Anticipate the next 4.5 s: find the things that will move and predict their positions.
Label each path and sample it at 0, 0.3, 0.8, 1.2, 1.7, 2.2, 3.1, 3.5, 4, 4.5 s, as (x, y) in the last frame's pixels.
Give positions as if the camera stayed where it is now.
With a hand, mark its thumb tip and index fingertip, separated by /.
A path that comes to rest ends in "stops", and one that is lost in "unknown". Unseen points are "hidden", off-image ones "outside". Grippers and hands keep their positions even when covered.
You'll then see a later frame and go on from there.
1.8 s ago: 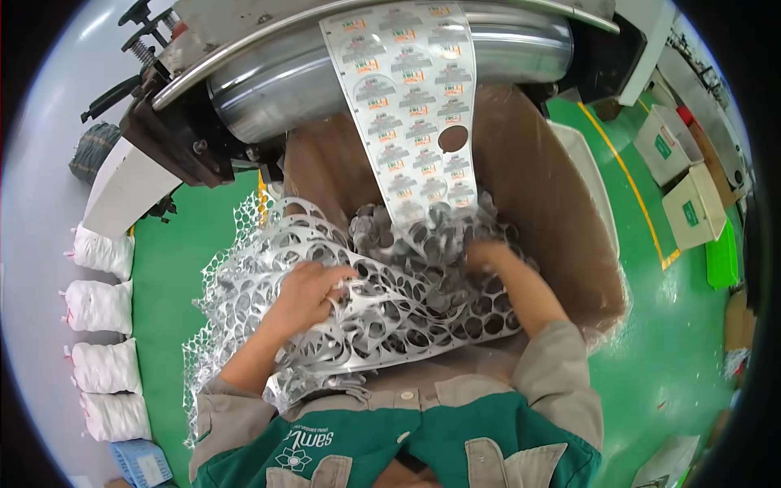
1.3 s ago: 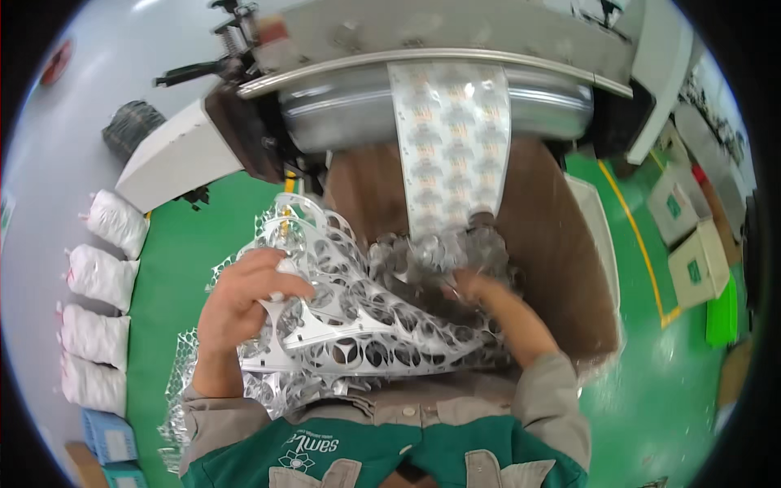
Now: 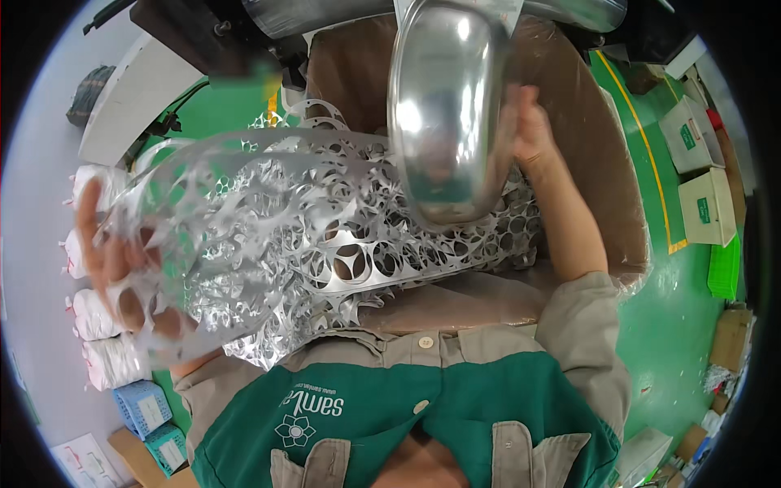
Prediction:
stainless steel bowl: (449, 112) (466, 212) (468, 138) (444, 100) (524, 208) (504, 226) (476, 194) (488, 154) (480, 149) (401, 148)
perforated silver foil strip: (293, 232) (277, 251) (337, 242) (353, 230) (371, 217) (385, 223) (357, 249) (344, 236) (383, 235) (379, 253)
left hand: (109, 244)/(73, 202) (108, 272)/(84, 246) (197, 238)/(190, 181) (314, 186)/(322, 149) (343, 225)/(350, 190) (374, 220)/(377, 191) (277, 292)/(293, 254) (192, 280)/(198, 233) (274, 195)/(281, 131) (331, 267)/(373, 259)
right hand: (528, 102)/(478, 94) (470, 188)/(472, 173) (467, 140)/(473, 115) (574, 75)/(532, 43) (504, 199)/(501, 182) (491, 195)/(507, 177) (469, 183)/(474, 162) (481, 155)/(483, 133) (483, 158)/(483, 137) (472, 106)/(448, 109)

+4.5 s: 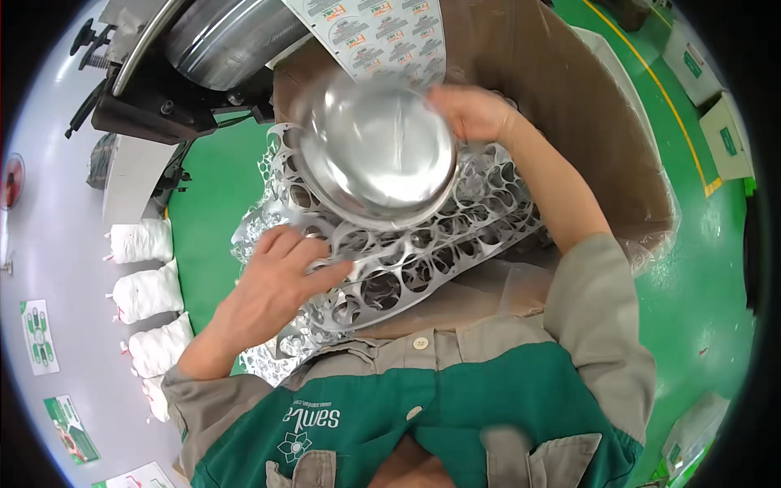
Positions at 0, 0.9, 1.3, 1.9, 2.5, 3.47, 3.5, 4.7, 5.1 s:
stainless steel bowl: (376, 151) (484, 198) (395, 143) (495, 182) (462, 121) (526, 177) (526, 174) (470, 131) (496, 143)
perforated silver foil strip: (360, 262) (317, 196) (310, 226) (340, 224) (366, 218) (326, 202) (327, 203) (342, 215) (371, 213)
left hand: (310, 284)/(346, 270) (189, 180)/(186, 146) (197, 207)/(204, 170) (175, 270)/(165, 243) (354, 215)/(347, 175) (198, 210)/(201, 189) (203, 204)/(208, 183) (217, 227)/(214, 219) (348, 192)/(356, 164)
right hand: (434, 89)/(414, 99) (483, 187)/(485, 173) (447, 90)/(416, 81) (501, 186)/(502, 172) (492, 108)/(491, 104) (496, 173)/(499, 154) (500, 176)/(503, 157) (484, 113)/(491, 111) (476, 133)/(476, 113)

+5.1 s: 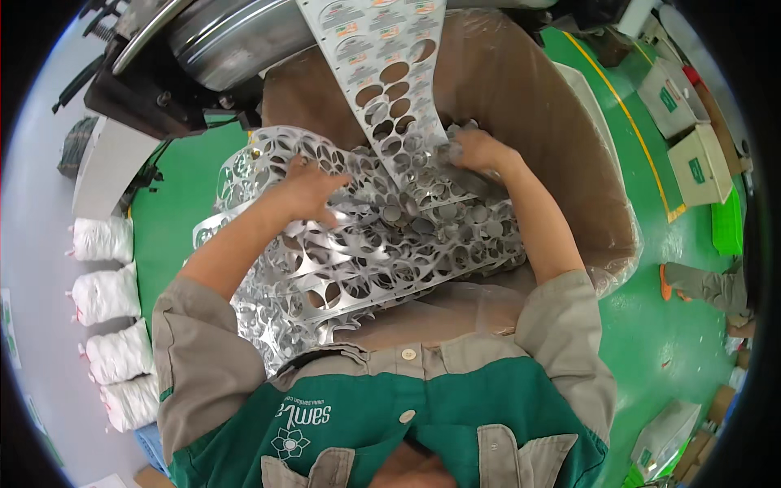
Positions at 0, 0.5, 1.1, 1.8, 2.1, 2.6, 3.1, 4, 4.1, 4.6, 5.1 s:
stainless steel bowl: (473, 173) (419, 185) (354, 133) (446, 168) (393, 109) (474, 220) (420, 115) (437, 182) (464, 176) (374, 176) (363, 107)
perforated silver foil strip: (348, 232) (310, 238) (264, 247) (335, 241) (326, 246) (322, 227) (340, 227) (325, 216) (307, 227) (269, 248) (299, 252)
left hand: (329, 210)/(339, 183) (147, 228)/(157, 202) (99, 294)/(111, 291) (351, 297)/(378, 236) (221, 249)/(248, 190) (105, 261)/(97, 254) (320, 220)/(320, 184) (169, 148)/(163, 128) (184, 172)/(191, 153) (109, 222)/(107, 172) (181, 289)/(178, 282)
right hand: (456, 163)/(457, 143) (441, 164)/(443, 152) (436, 94)/(404, 104) (435, 164)/(439, 143) (496, 69)/(460, 55) (471, 206)/(477, 195) (460, 108)/(450, 108) (428, 176)/(431, 163) (452, 184)/(455, 179) (415, 149)/(405, 144) (453, 64)/(422, 65)

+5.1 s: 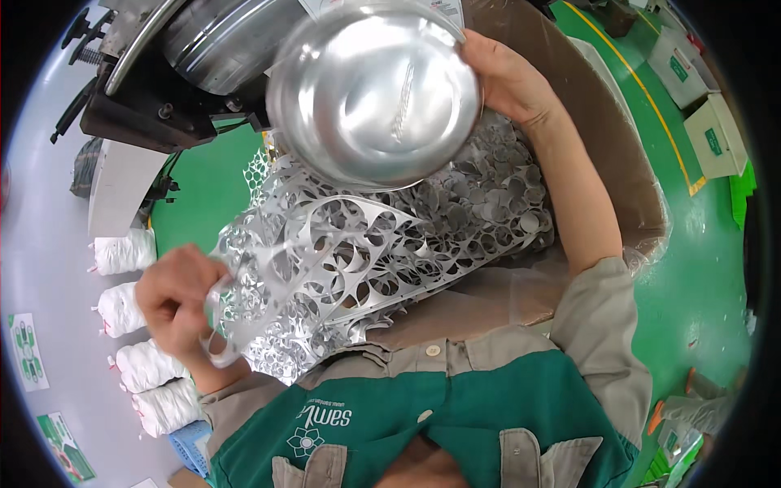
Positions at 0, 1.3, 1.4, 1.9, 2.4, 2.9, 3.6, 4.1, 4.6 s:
stainless steel bowl: (373, 95) (505, 195) (495, 172) (443, 194) (394, 81) (444, 133) (410, 137) (512, 190) (507, 168)
perforated silver foil strip: (323, 250) (387, 233) (380, 238) (307, 263) (281, 255) (319, 248) (336, 244) (338, 233) (390, 216)
left hand: (201, 307)/(196, 300) (336, 236)/(369, 219) (337, 239)/(362, 215) (125, 311)/(137, 253) (64, 357)/(32, 300) (119, 315)/(117, 290) (209, 279)/(208, 265) (206, 156)/(218, 116) (405, 160)/(385, 145)
right hand: (463, 42)/(430, 46) (494, 196)/(496, 180) (473, 163)/(472, 141) (451, 160)/(456, 152) (495, 34)/(456, 34) (449, 110)/(446, 99) (460, 108)/(442, 92) (512, 175)/(515, 151) (496, 154)/(499, 138)

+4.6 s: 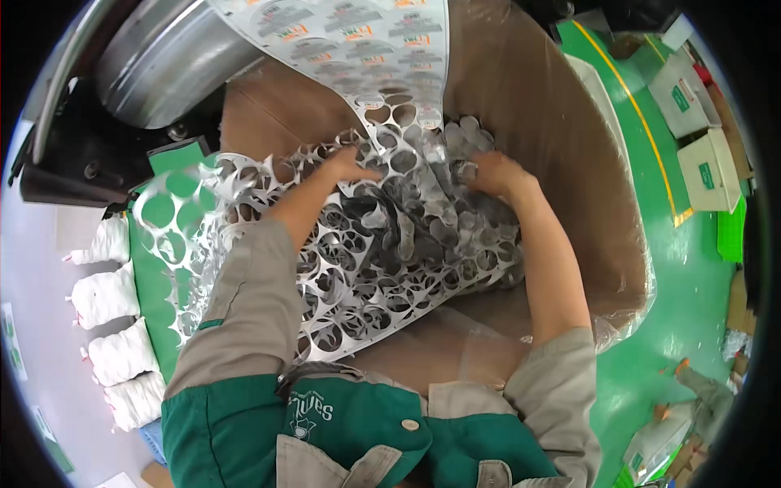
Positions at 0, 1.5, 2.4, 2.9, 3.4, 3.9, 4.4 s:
stainless steel bowl: (482, 201) (433, 104) (412, 244) (469, 216) (456, 80) (452, 131) (481, 211)
perforated silver foil strip: (354, 238) (298, 277) (288, 269) (292, 272) (302, 268) (309, 265) (312, 269)
left hand: (373, 180)/(355, 160) (296, 371)/(269, 348) (337, 345)/(318, 330) (338, 344)/(317, 332) (336, 348)/(316, 337) (337, 348)/(313, 338) (339, 345)/(311, 333)
right hand: (472, 185)/(477, 166) (508, 75)/(478, 67) (420, 207)/(427, 207) (476, 193)/(489, 187) (512, 98)/(485, 93) (488, 106)/(489, 97) (471, 193)/(477, 165)

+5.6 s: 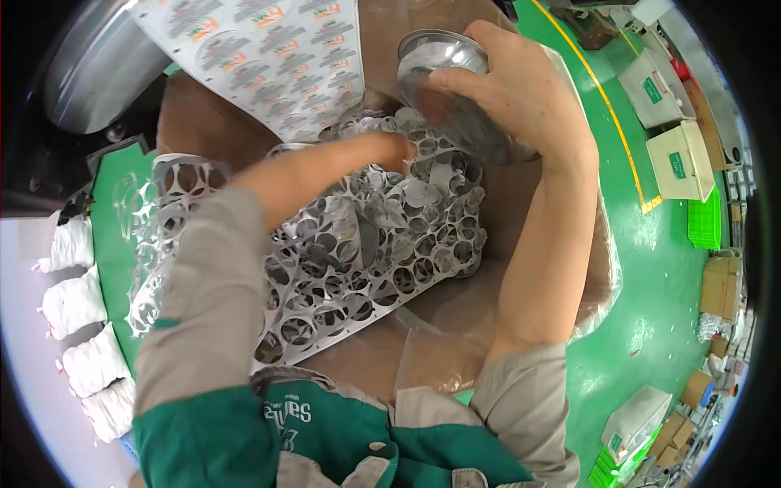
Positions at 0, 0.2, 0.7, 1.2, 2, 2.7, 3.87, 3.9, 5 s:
stainless steel bowl: (461, 98) (446, 106) (427, 106) (394, 184) (440, 234) (415, 217) (408, 249) (429, 237) (325, 230)
perforated silver foil strip: (330, 256) (365, 244) (346, 234) (296, 248) (232, 258) (239, 299) (245, 284) (248, 282) (202, 320)
left hand: (401, 171)/(407, 160) (408, 188)/(421, 167) (406, 208)/(410, 200) (297, 172)/(299, 142) (308, 286)/(319, 274) (224, 253)/(230, 239) (198, 236)/(198, 205) (194, 231)/(194, 200) (233, 343)/(240, 341)
right hand: (441, 71)/(471, 46) (434, 91)/(459, 71) (426, 90)/(449, 72) (431, 142)/(430, 149) (418, 199)/(440, 187) (403, 167)/(428, 148) (417, 199)/(424, 179) (416, 218)/(432, 193) (338, 189)/(360, 173)

